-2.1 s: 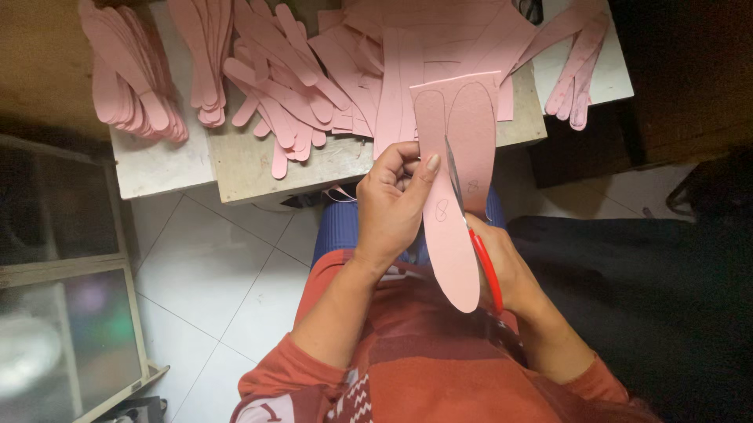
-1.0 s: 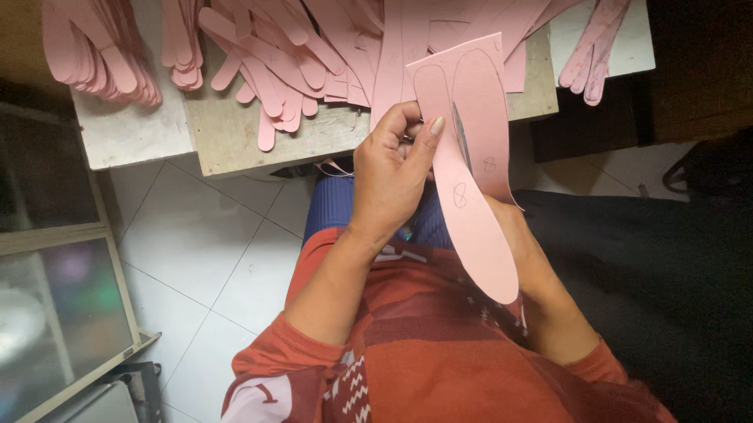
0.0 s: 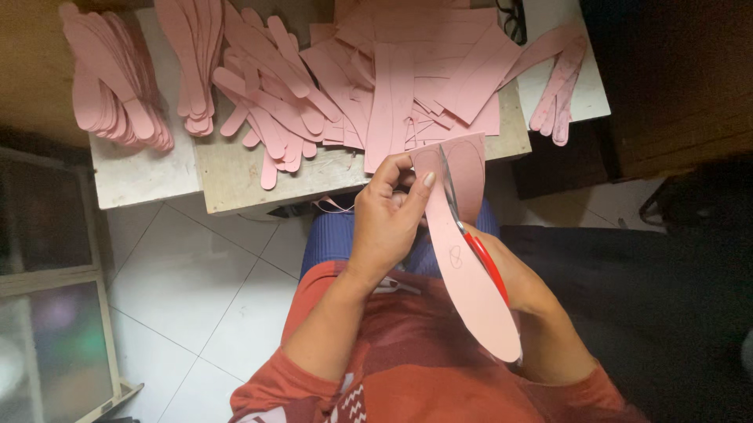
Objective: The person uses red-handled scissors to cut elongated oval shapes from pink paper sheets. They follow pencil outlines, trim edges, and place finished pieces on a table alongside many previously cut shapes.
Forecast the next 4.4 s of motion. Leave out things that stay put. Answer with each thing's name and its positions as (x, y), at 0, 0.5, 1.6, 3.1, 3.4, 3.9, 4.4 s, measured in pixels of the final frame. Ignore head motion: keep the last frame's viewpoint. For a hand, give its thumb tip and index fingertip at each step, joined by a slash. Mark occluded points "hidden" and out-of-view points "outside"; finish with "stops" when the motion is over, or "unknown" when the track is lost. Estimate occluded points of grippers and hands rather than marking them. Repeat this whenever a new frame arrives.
red-handled scissors: (464, 230) (459, 233) (470, 209) (443, 166) (447, 146) (444, 142) (449, 146)
pink paper insole shape: (456, 255) (451, 260) (454, 268) (351, 207) (345, 149) (360, 148) (344, 129)
pink paper strip with pencil outline: (468, 188) (465, 187) (490, 175) (422, 153) (414, 133) (419, 132) (424, 131)
left hand: (431, 177)/(426, 162) (427, 179)/(423, 166) (452, 168)/(450, 171) (411, 132)/(414, 134) (403, 101)/(417, 85) (426, 110)/(429, 86) (422, 107)/(426, 84)
right hand: (438, 275)/(436, 238) (434, 269)/(443, 251) (463, 223)/(452, 220) (437, 187)/(443, 203) (438, 163)/(426, 181) (447, 155)/(415, 172) (454, 156)/(424, 180)

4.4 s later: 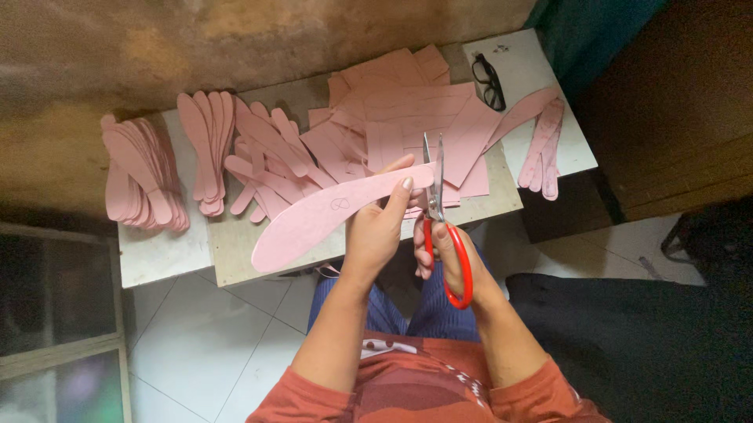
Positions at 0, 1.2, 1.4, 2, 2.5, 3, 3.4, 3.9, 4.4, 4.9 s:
red-handled scissors: (437, 214) (431, 209) (432, 209) (430, 216) (427, 216) (429, 216) (423, 213) (414, 212) (408, 214) (408, 211)
pink paper insole shape: (338, 206) (324, 173) (322, 168) (317, 140) (320, 153) (336, 118) (343, 97) (342, 103) (340, 116) (348, 122)
pink paper strip with pencil outline: (412, 202) (372, 140) (373, 138) (391, 131) (375, 134) (412, 119) (414, 110) (387, 148) stops
left hand: (407, 182)/(410, 160) (414, 181)/(403, 167) (414, 177)/(401, 160) (404, 176)/(387, 152) (406, 175)/(389, 165) (403, 175)/(392, 161) (394, 169)/(380, 139) (384, 171)/(373, 144) (372, 165)/(365, 147) (383, 178)/(370, 151)
right hand: (441, 224)/(418, 245) (441, 222)/(407, 235) (440, 223)/(417, 242) (437, 224)/(421, 246) (433, 225)/(408, 238) (431, 227)/(419, 243) (422, 218)/(418, 244) (412, 216)/(416, 245) (403, 216)/(412, 247) (399, 212)/(405, 237)

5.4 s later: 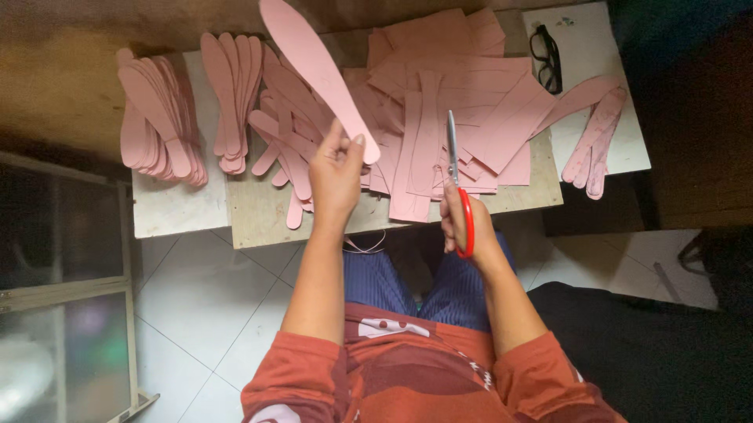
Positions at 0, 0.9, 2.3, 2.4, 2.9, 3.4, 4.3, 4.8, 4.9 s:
red-handled scissors: (456, 183) (474, 256) (482, 310) stops
pink paper insole shape: (326, 78) (303, 119) stops
pink paper strip with pencil outline: (428, 135) (438, 123) (456, 290) (453, 288) (460, 288) (458, 285) (469, 307) (464, 298) (465, 297)
left hand: (364, 130)/(347, 103) (436, 135)/(428, 128) (444, 238)/(435, 198) (442, 240)/(433, 199) (451, 241)/(438, 201) (450, 239)/(438, 200) (460, 244)/(448, 204) (452, 237)/(438, 198) (450, 237)/(436, 199)
right hand: (449, 180)/(440, 211) (453, 258)/(458, 268) (477, 327)/(451, 297) (476, 328)/(454, 318) (469, 334)/(450, 310) (470, 329)/(457, 321) (461, 317)/(447, 272) (451, 324)/(443, 275) (451, 322)/(443, 275)

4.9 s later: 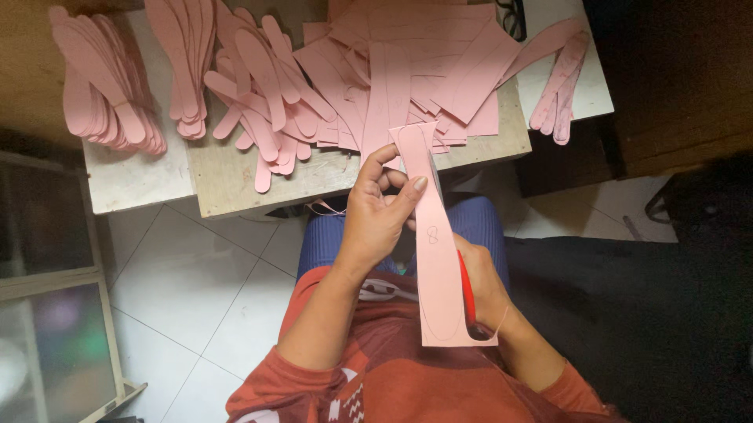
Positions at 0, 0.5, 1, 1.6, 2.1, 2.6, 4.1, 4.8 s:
red-handled scissors: (459, 253) (456, 247) (453, 246) (456, 235) (452, 235) (463, 222) (450, 206) (449, 216)
pink paper strip with pencil outline: (434, 235) (438, 266) (435, 267) (440, 276) (428, 280) (429, 279) (346, 210) (338, 201)
left hand: (420, 184)/(404, 148) (424, 185)/(415, 159) (424, 188)/(416, 160) (434, 187)/(431, 177) (428, 186)/(429, 180) (443, 190)/(440, 184) (430, 176)/(433, 169) (419, 183)/(429, 189)
right hand: (425, 268)/(416, 224) (430, 263)/(425, 229) (424, 271)/(420, 227) (422, 261)/(429, 198) (440, 250)/(421, 226) (460, 236)/(432, 209) (450, 222)/(423, 195) (454, 232)/(422, 237)

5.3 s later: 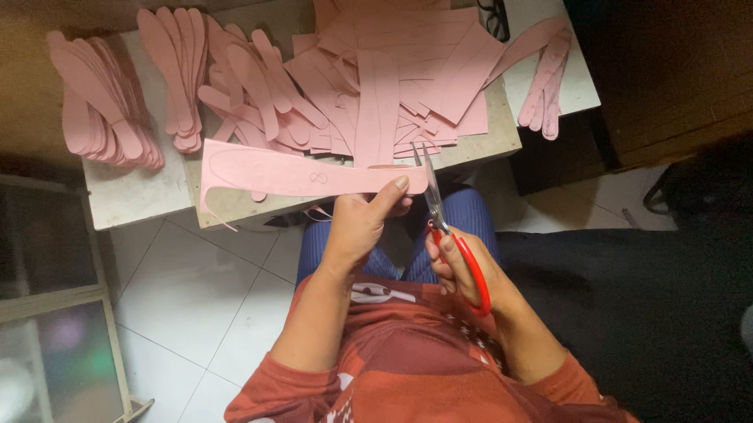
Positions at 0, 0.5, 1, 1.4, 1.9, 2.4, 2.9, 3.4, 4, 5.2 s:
red-handled scissors: (441, 226) (442, 219) (443, 225) (443, 236) (442, 235) (444, 237) (443, 239) (443, 239) (445, 238) (446, 253)
pink paper strip with pencil outline: (315, 177) (329, 143) (335, 133) (352, 111) (368, 105) (373, 105) (374, 104) (384, 117) (384, 124) (420, 240)
left hand: (401, 179)/(407, 178) (422, 183)/(413, 171) (421, 191)/(408, 156) (410, 196)/(396, 145) (416, 194)/(416, 173) (418, 194)/(420, 167) (412, 194)/(415, 168) (407, 187)/(393, 153) (410, 192)/(398, 161) (417, 206)/(406, 161)
right hand: (449, 235)/(433, 257) (443, 233)/(417, 232) (451, 241)/(427, 251) (449, 249)/(441, 268) (447, 248)/(422, 254) (445, 251)/(431, 262) (439, 251)/(446, 275) (441, 250)/(434, 264) (438, 240)/(435, 262) (424, 273)/(416, 241)

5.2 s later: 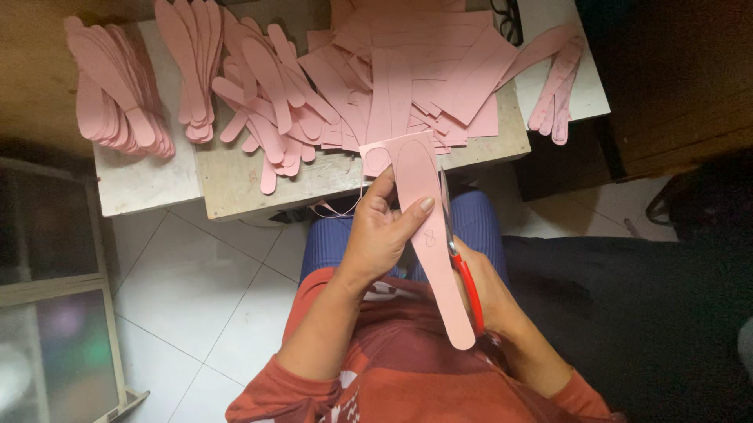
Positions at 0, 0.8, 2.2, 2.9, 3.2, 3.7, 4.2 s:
red-handled scissors: (454, 251) (448, 247) (461, 242) (458, 237) (462, 234) (462, 234) (465, 245)
pink paper strip with pencil outline: (429, 237) (423, 241) (434, 274) (417, 270) (419, 275) (409, 274) (401, 278)
left hand: (428, 203)/(417, 158) (413, 188)/(405, 157) (441, 203)/(432, 188) (434, 199)/(430, 184) (445, 209)/(439, 189) (442, 208)/(441, 195) (449, 217)/(452, 205)
right hand: (432, 271)/(424, 239) (440, 260)/(436, 257) (442, 252)/(431, 215) (452, 255)/(445, 263) (460, 246)/(434, 230) (466, 249)/(439, 249) (476, 261)/(434, 248)

